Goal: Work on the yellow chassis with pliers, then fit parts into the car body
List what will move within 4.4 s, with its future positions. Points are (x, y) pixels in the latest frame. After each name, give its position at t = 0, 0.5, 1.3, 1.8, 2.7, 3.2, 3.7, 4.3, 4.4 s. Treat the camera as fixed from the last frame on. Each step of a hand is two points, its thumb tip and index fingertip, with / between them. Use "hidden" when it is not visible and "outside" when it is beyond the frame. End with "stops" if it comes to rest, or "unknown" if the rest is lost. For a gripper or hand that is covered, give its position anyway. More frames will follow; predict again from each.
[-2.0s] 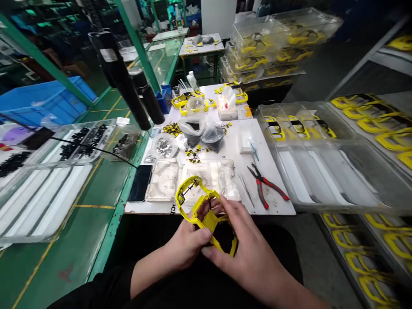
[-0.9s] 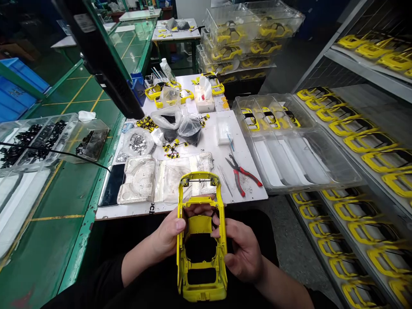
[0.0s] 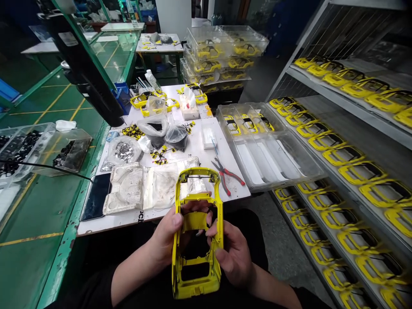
yellow toy car body shell: (197, 232) (196, 225) (211, 215) (218, 211) (169, 206) (171, 219) (196, 226) (205, 227) (205, 228)
red-handled pliers: (226, 174) (226, 174) (226, 174) (226, 174) (226, 174) (229, 177) (245, 198) (221, 204) (222, 204)
left hand: (180, 212)/(200, 205) (185, 207)/(204, 200) (202, 193)/(214, 186) (211, 196)/(214, 182) (158, 192)/(178, 167) (145, 186)/(179, 165) (186, 212)/(193, 178) (209, 228)/(198, 181) (214, 227)/(203, 191)
right hand: (214, 254)/(207, 237) (225, 245)/(213, 227) unknown

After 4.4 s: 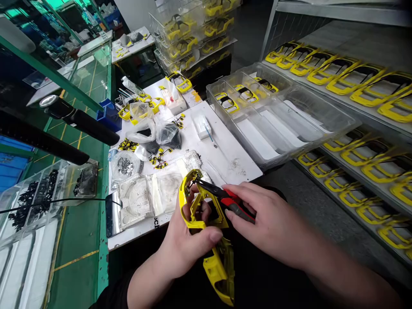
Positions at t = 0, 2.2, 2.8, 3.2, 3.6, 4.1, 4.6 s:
yellow toy car body shell: (209, 232) hidden hidden hidden (125, 203) (157, 192) (160, 202)
red-handled pliers: (227, 198) (185, 256) (188, 255) (192, 252) (229, 190) (227, 161) (223, 162)
right hand: (230, 209)/(220, 195) (199, 254)/(185, 224) (210, 254)/(187, 229) (208, 249)/(188, 234) (230, 199)/(223, 181) (228, 173)/(230, 159) (177, 192)/(163, 178)

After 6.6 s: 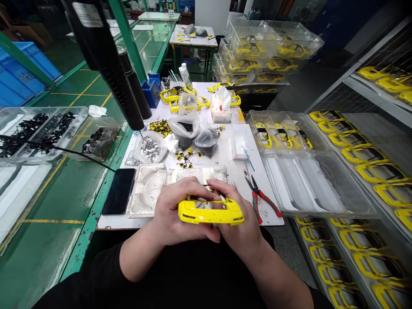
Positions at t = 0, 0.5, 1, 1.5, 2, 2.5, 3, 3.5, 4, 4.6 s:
yellow toy car body shell: (210, 210) (209, 212) (209, 213) (210, 220) (225, 234) (238, 253) (244, 262) (247, 267) (244, 266) (249, 257)
left hand: (223, 265)/(215, 199) (229, 245)/(220, 197) (221, 261)/(215, 197) (232, 259)/(221, 207) (245, 271)/(239, 219) (263, 301)/(260, 242) outside/(274, 263) outside/(276, 267) outside/(282, 271) outside/(262, 244)
right hand: (212, 199)/(211, 185) (214, 199)/(210, 185) (213, 199)/(210, 185) (215, 227)/(214, 193) (245, 274)/(234, 226) outside/(248, 262) outside/(258, 284) outside/(262, 290) outside/(256, 286) outside/(261, 249)

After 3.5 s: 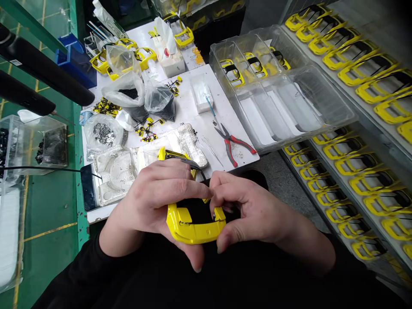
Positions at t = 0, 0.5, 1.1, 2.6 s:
yellow toy car body shell: (193, 209) (189, 209) (186, 201) (135, 183)
left hand: (203, 288)/(214, 200) (200, 290)/(215, 201) (196, 277)/(197, 185) (145, 228)/(135, 165)
right hand: (217, 269)/(218, 221) (209, 266)/(210, 220) (204, 245)/(202, 189) (161, 200)/(157, 152)

